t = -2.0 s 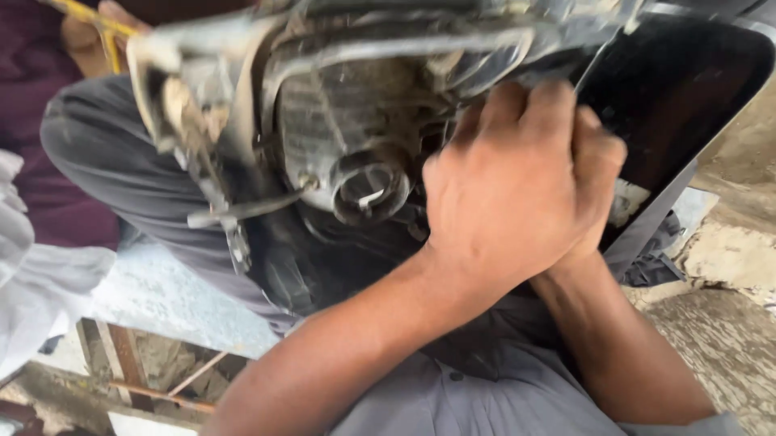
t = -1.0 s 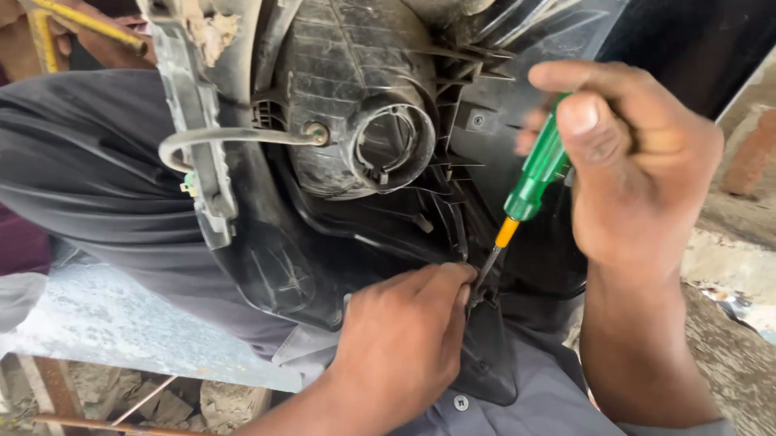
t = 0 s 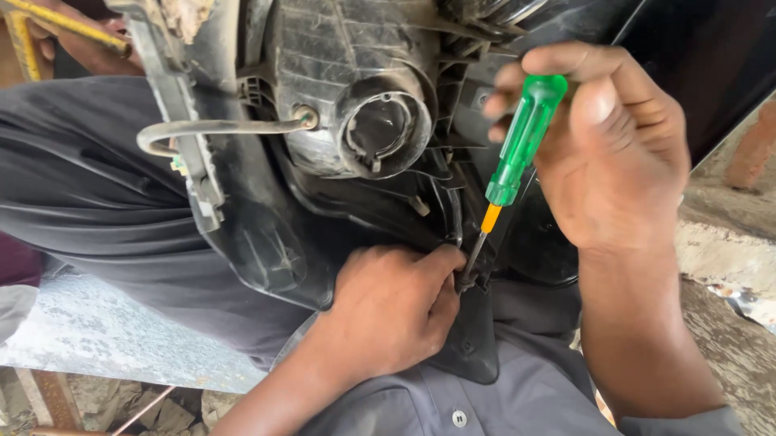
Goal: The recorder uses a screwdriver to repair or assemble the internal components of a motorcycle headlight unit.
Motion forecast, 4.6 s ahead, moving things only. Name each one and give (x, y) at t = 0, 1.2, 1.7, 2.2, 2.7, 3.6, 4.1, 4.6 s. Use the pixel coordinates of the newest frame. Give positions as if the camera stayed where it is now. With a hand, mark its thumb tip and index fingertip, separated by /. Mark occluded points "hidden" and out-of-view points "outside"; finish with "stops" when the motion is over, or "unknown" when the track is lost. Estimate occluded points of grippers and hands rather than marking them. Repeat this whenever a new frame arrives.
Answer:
black motorcycle headlight unit with visor: (430, 115) (412, 113) (414, 114) (410, 111) (409, 112) (404, 113) (407, 105) (386, 90)
green-handled screwdriver: (506, 179) (485, 183) (492, 185) (485, 178) (473, 181) (470, 168) (501, 127) (464, 117)
left hand: (450, 291)/(454, 270) (446, 283)/(454, 265) (447, 281)/(453, 265) (448, 278)/(453, 263) (449, 275)/(453, 262) (456, 272)/(447, 264) (460, 277)/(455, 264) (464, 255)/(451, 237)
right hand: (589, 103)/(548, 80) (540, 101)/(509, 68) (546, 110)/(524, 85) (538, 105)/(520, 36) (498, 154)/(491, 82) (477, 191)/(469, 129) (499, 156)/(506, 100) (479, 208)/(474, 164)

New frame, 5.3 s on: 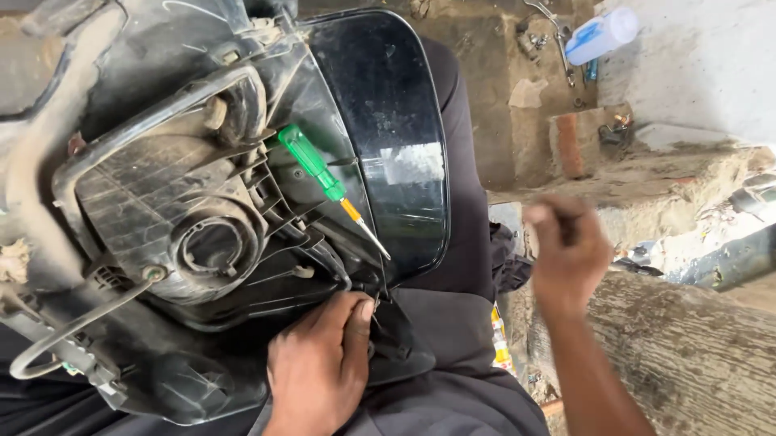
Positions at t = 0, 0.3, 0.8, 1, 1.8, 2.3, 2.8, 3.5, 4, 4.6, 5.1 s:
black motorcycle headlight unit with visor: (230, 200) (230, 216) (271, 207) (287, 211) (270, 229) (257, 232) (211, 204) (204, 190) (313, 274) (261, 282) (246, 329)
green-handled screwdriver: (333, 191) (333, 191) (333, 191) (337, 202) (337, 203) (333, 207) (374, 283) (521, 208) (517, 204) (503, 187) (428, 280)
left hand: (366, 305)/(363, 305) (353, 312)/(352, 292) (343, 340)/(341, 325) (375, 361)/(359, 339) (374, 367)/(353, 368) (318, 319)/(317, 318) (328, 293)/(327, 288) (349, 358)/(325, 362) outside (187, 199)/(134, 99) (159, 238)/(174, 192)
right hand: (521, 217)/(526, 212) (534, 244)/(529, 239) (523, 228)/(518, 222) (349, 213)/(354, 171) (352, 215)/(362, 171) (356, 226)/(365, 196) (361, 299)/(364, 280) (511, 216)/(520, 226) unknown

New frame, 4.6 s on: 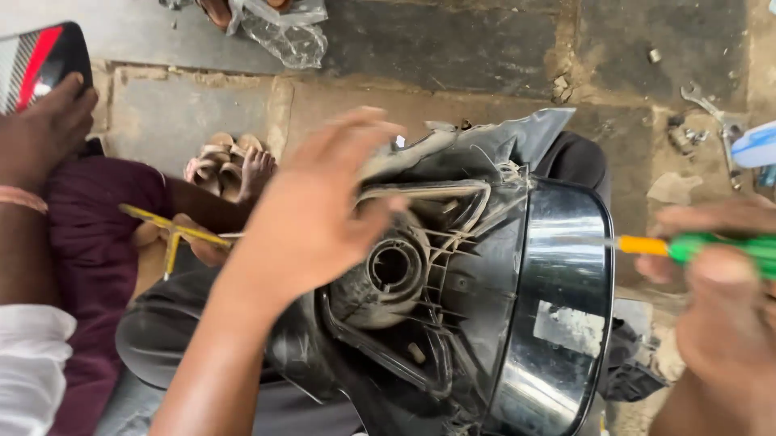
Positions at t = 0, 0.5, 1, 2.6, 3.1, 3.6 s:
black motorcycle headlight unit with visor: (436, 272) (435, 301) (436, 288) hidden hidden (382, 252)
green-handled screwdriver: (681, 248) (582, 312) (506, 361) (550, 427) (685, 405) outside
left hand: (403, 199)/(392, 127) (394, 222)/(418, 194) (288, 377)/(274, 332) unknown

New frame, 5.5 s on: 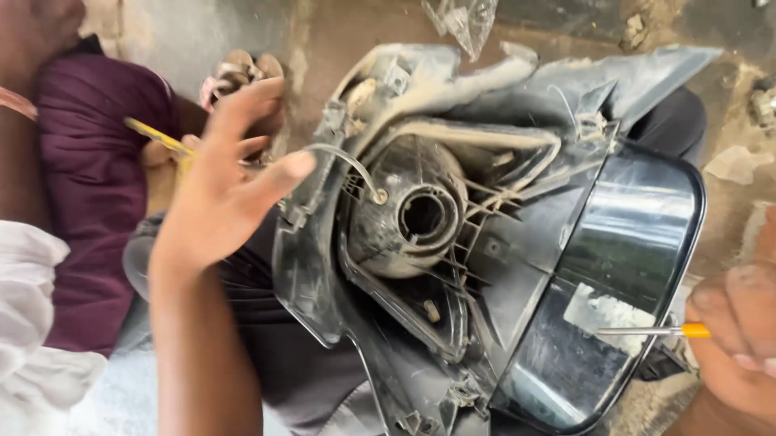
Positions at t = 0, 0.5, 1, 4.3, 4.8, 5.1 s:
black motorcycle headlight unit with visor: (473, 230) (467, 223) (451, 221) (440, 107) (490, 116) (447, 113)
left hand: (296, 152)/(264, 80) (321, 161)/(305, 65) (262, 104)/(292, 70) (138, 312)/(136, 158) (150, 247)/(206, 166) (160, 249)/(232, 182)

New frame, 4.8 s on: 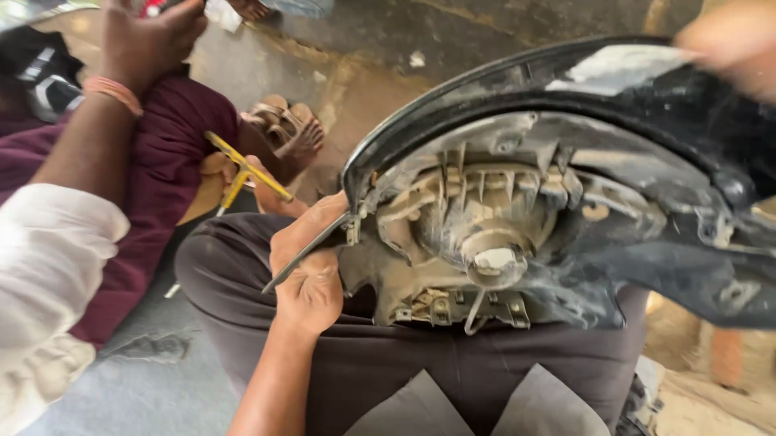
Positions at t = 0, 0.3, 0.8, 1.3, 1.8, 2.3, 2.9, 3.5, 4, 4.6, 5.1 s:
black motorcycle headlight unit with visor: (515, 200) (517, 195) (504, 198) (494, 192) (472, 198) (439, 225) (458, 217) (478, 225) (480, 228) (486, 223) (490, 235)
green-handled screwdriver: hidden hidden (578, 263) (563, 247) (558, 247) (538, 266) (536, 258) (518, 272) (535, 276) (543, 272) (524, 283)
left hand: (318, 257)/(338, 204) (315, 261)/(343, 218) (348, 261)/(345, 220) (327, 264)/(339, 213) (325, 275)/(341, 217) (307, 289)/(332, 228) (309, 290)/(335, 234) (312, 292)/(340, 240) (311, 294)/(337, 236) (309, 294)/(333, 238) (316, 300)/(339, 249)
right hand: (721, 251)/(702, 239) (727, 309)/(715, 306) (645, 248)/(570, 261) (613, 228)/(560, 237) (608, 226)/(563, 221) (576, 221)/(554, 210) (565, 241)/(538, 246) (539, 252)/(529, 235) (580, 256)/(571, 263) (577, 251)/(566, 254) (554, 274)/(539, 252)

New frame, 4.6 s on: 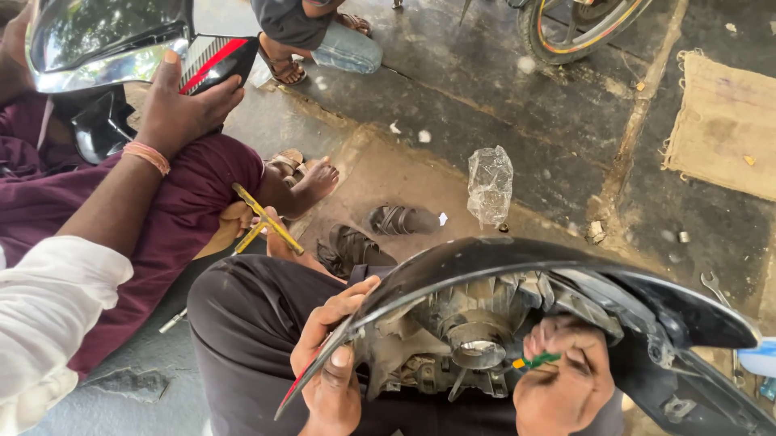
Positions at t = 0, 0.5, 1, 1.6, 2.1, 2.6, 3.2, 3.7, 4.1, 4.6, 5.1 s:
black motorcycle headlight unit with visor: (503, 315) (502, 325) (504, 295) (505, 303) (519, 320) (511, 333) (503, 300) (496, 303) (501, 300) (500, 315) (502, 315)
green-handled screwdriver: (536, 361) (526, 373) (520, 340) (519, 347) hidden hidden (505, 355) (504, 360) (516, 348) (517, 366) (524, 361)
left hand: (342, 356)/(360, 302) (343, 362)/(361, 313) (356, 350)/(359, 320) (220, 96)/(246, 88) (502, 378)/(509, 337) (505, 385)/(510, 309) (509, 369)/(520, 314) (518, 363)/(521, 307) (512, 362)/(525, 311) (518, 384)/(523, 321) (518, 387)/(522, 325)
right hand: (567, 346)/(558, 348) (555, 369)/(539, 345) (534, 318)/(531, 304) (542, 335)/(543, 316) (517, 354)/(529, 333) (528, 370)/(527, 354) (519, 349)/(526, 339) (507, 344)/(529, 340) (517, 349)/(530, 332) (533, 361)/(534, 339) (544, 358)/(543, 338)

